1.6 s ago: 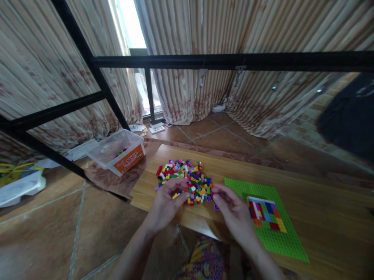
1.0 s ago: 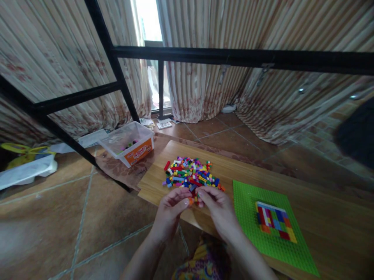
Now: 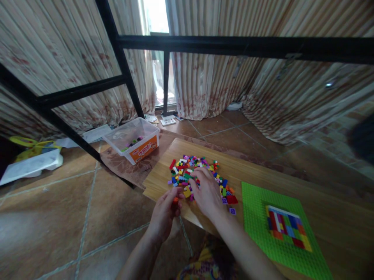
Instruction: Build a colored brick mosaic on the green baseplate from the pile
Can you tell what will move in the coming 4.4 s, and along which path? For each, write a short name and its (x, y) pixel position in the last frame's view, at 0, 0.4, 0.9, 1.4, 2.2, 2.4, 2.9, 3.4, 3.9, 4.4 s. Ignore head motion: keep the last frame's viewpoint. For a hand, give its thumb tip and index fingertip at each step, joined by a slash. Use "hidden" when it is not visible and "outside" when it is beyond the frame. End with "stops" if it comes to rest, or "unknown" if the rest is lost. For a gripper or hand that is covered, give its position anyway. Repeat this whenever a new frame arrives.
orange brick: (176, 201) hidden hidden hidden hidden hidden (225, 263) outside outside outside
dark green brick: hidden (195, 203) (195, 207) (191, 194) (187, 199) (193, 212) (231, 253) outside outside outside
left hand: (179, 188)/(184, 191) (198, 200)/(199, 203) (199, 207)/(201, 211) (193, 191)/(192, 196) (200, 199)/(194, 206) (201, 207)/(199, 206) (231, 250)/(233, 243) outside/(260, 279) outside/(259, 273) outside/(268, 279)
right hand: (191, 180)/(188, 179) (197, 198)/(195, 193) (198, 198)/(193, 201) (201, 170)/(198, 169) (203, 201)/(196, 199) (210, 215)/(202, 209) (234, 269)/(226, 254) outside outside/(245, 273) outside/(253, 277)

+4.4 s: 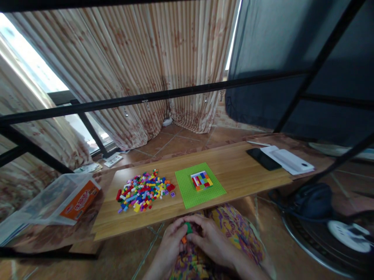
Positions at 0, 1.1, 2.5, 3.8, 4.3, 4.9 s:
orange brick: (184, 240) (175, 201) stops
dark green brick: (189, 228) (192, 175) (191, 178) (191, 178) (198, 179) (195, 176)
left hand: (192, 226)/(194, 219) (178, 202)/(182, 194) stops
right hand: (191, 238)/(180, 224) (194, 180)/(192, 176) (195, 181)/(192, 178) (193, 182)/(193, 178) (199, 183)/(200, 179) (206, 196)/(202, 178)

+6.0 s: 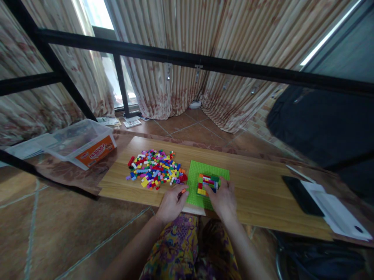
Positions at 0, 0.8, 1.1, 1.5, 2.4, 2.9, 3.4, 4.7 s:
orange brick: (183, 191) (183, 191) (182, 192) (185, 192) (207, 176) (208, 176) (208, 176) hidden
left hand: (187, 193)/(190, 189) (187, 193)/(190, 189) (187, 194)/(189, 189) (186, 191)/(190, 186) (207, 179)/(211, 170) (207, 179)/(211, 169) (207, 179)/(211, 170) (210, 174)/(214, 174)
right hand: (207, 184)/(219, 177) (221, 186)/(221, 181) (245, 182)/(246, 180) stops

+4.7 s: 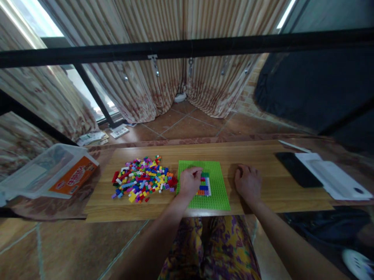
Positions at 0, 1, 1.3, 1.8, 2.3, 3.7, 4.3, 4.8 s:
red brick: (173, 182) (173, 182) (173, 181) (172, 180) (175, 181) (193, 173) stops
left hand: (199, 171)/(204, 170) (171, 191)/(173, 187) (171, 186)/(173, 180) (169, 184)/(171, 181) (175, 183)/(176, 182) (192, 175)/(198, 167) (190, 175)/(196, 168) (191, 175)/(196, 171)

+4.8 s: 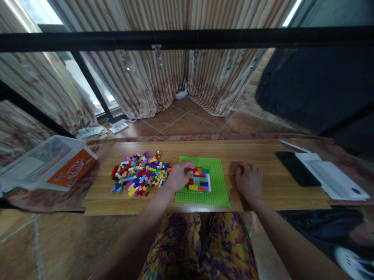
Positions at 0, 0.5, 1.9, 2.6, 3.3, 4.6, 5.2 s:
small brown brick: hidden hidden hidden hidden (162, 178) (193, 174) (191, 176)
left hand: (191, 172)/(196, 168) (183, 174)/(188, 165) (134, 193)/(136, 188) (140, 176)/(145, 172) (167, 179)/(169, 178) (192, 173)/(196, 176) (187, 178)/(189, 180)

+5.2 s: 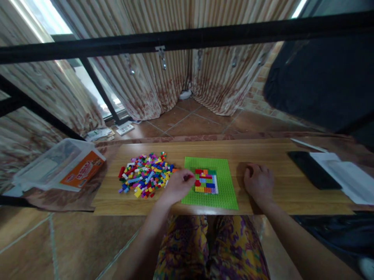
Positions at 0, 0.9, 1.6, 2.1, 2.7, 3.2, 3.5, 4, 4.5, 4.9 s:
thin light blue brick: hidden (147, 179) (187, 180) (202, 173) stops
left hand: (193, 179)/(195, 182) (148, 182)/(148, 175) (186, 184)/(188, 182) (200, 177)/(198, 179) (205, 178)/(201, 173) (197, 170)/(193, 166) (201, 169)/(202, 168) (201, 170)/(204, 172) (205, 177)/(204, 174) (204, 178)/(201, 170)

